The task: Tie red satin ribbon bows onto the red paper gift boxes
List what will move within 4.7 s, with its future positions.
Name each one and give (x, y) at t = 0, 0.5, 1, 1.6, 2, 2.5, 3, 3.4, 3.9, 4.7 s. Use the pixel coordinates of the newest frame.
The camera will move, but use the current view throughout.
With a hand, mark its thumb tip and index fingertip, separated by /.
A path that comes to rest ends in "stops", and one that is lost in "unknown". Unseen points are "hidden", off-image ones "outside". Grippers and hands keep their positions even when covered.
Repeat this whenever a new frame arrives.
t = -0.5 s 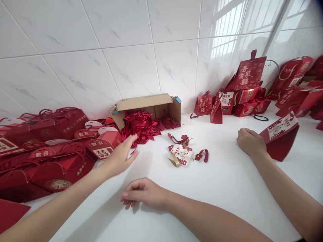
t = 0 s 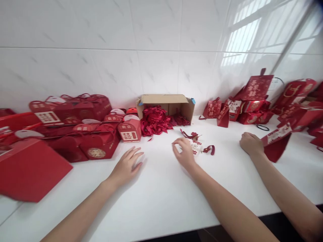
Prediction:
plain red triangular gift box: (31, 171) (34, 173) (160, 162) (152, 160) (154, 161) (159, 165) (155, 172) stops
white printed wedding card: (195, 147) hidden hidden (189, 145) (188, 137) (185, 138) (158, 165) (155, 162) stops
left hand: (140, 162)/(143, 153) (5, 179)/outside (148, 161)/(146, 151) (141, 153)/(142, 151) (143, 154)/(142, 153) (144, 157)/(148, 157) (143, 158)/(148, 150) (148, 155)/(147, 148) (147, 154)/(147, 155) (147, 155)/(146, 155)
right hand: (173, 147)/(171, 148) (176, 147)/(175, 148) (169, 152)/(174, 135) (189, 150)/(185, 141) (195, 137)/(191, 136) (182, 143)/(195, 122) (169, 165)/(163, 145) (157, 154)/(159, 152) (155, 155)/(158, 151) (163, 151)/(158, 147)

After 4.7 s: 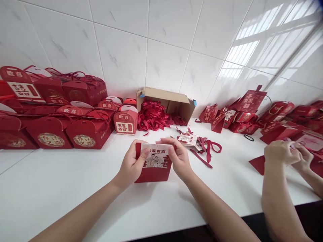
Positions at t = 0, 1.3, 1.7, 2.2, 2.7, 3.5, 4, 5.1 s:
plain red triangular gift box: (153, 168) (145, 165) (145, 165) (138, 166) (138, 163) (138, 163) (141, 167) (140, 169)
white printed wedding card: (155, 157) (148, 151) (148, 152) (146, 146) (143, 147) (143, 147) (147, 149) (145, 155)
gold strap handle: hidden hidden (171, 158) (147, 180) (144, 181) (149, 175) (157, 162) (149, 165)
left hand: (149, 148)/(147, 149) (143, 142)/(141, 136) (141, 144)/(137, 134) (137, 153)/(144, 144) (136, 161)/(150, 159) (138, 158)/(140, 163) (140, 141)/(140, 131) (142, 146)/(138, 144)
right hand: (168, 146)/(162, 141) (170, 143)/(167, 143) (171, 150)/(171, 147) (142, 172)/(145, 165) (141, 176)/(142, 168) (140, 172)/(140, 165) (161, 151)/(161, 149) (150, 152)/(148, 150)

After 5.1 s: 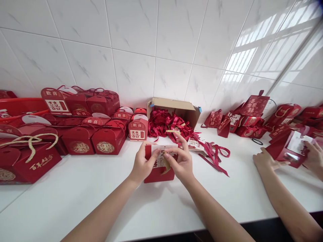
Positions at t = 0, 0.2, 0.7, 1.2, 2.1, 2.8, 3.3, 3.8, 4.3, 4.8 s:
plain red triangular gift box: (158, 169) (159, 170) (159, 171) (166, 165) (170, 191) (165, 233) (159, 239) (157, 237) (156, 228) (156, 224)
white printed wedding card: (161, 157) (161, 158) (161, 159) (169, 156) (171, 196) outside outside (161, 241) (159, 241) (159, 230)
gold strap handle: (166, 166) (167, 166) (166, 166) (166, 157) (170, 208) hidden hidden hidden hidden hidden
left hand: (159, 149)/(155, 148) (158, 149)/(154, 148) (157, 152)/(155, 150) (166, 159)/(153, 145) (177, 190)/(167, 176) unknown
right hand: (166, 154)/(165, 152) (167, 152)/(165, 150) (167, 152)/(167, 149) (173, 151)/(181, 153) (179, 212)/(190, 213) unknown

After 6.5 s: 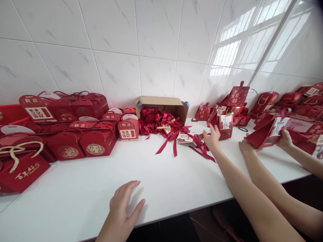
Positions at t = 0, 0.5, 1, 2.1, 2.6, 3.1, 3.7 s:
bunch of long red satin ribbons: (171, 128) (168, 125) (171, 142) (148, 153) (120, 108) (124, 107) (134, 104)
right hand: (204, 130)/(209, 125) (163, 126)/(168, 119) (162, 148)/(164, 141) (169, 148)/(165, 148) (180, 141)/(171, 134) (133, 157)/(133, 154) (135, 83)/(134, 85)

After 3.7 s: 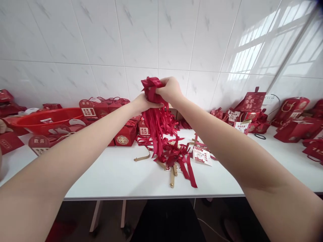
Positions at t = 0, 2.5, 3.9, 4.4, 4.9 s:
bunch of long red satin ribbons: (156, 104) hidden (260, 52) (198, 96) (240, 71)
left hand: (165, 106)/(162, 99) (168, 86)/(169, 84) (169, 144)/(167, 145) (196, 71)/(203, 68) (172, 128)/(171, 128)

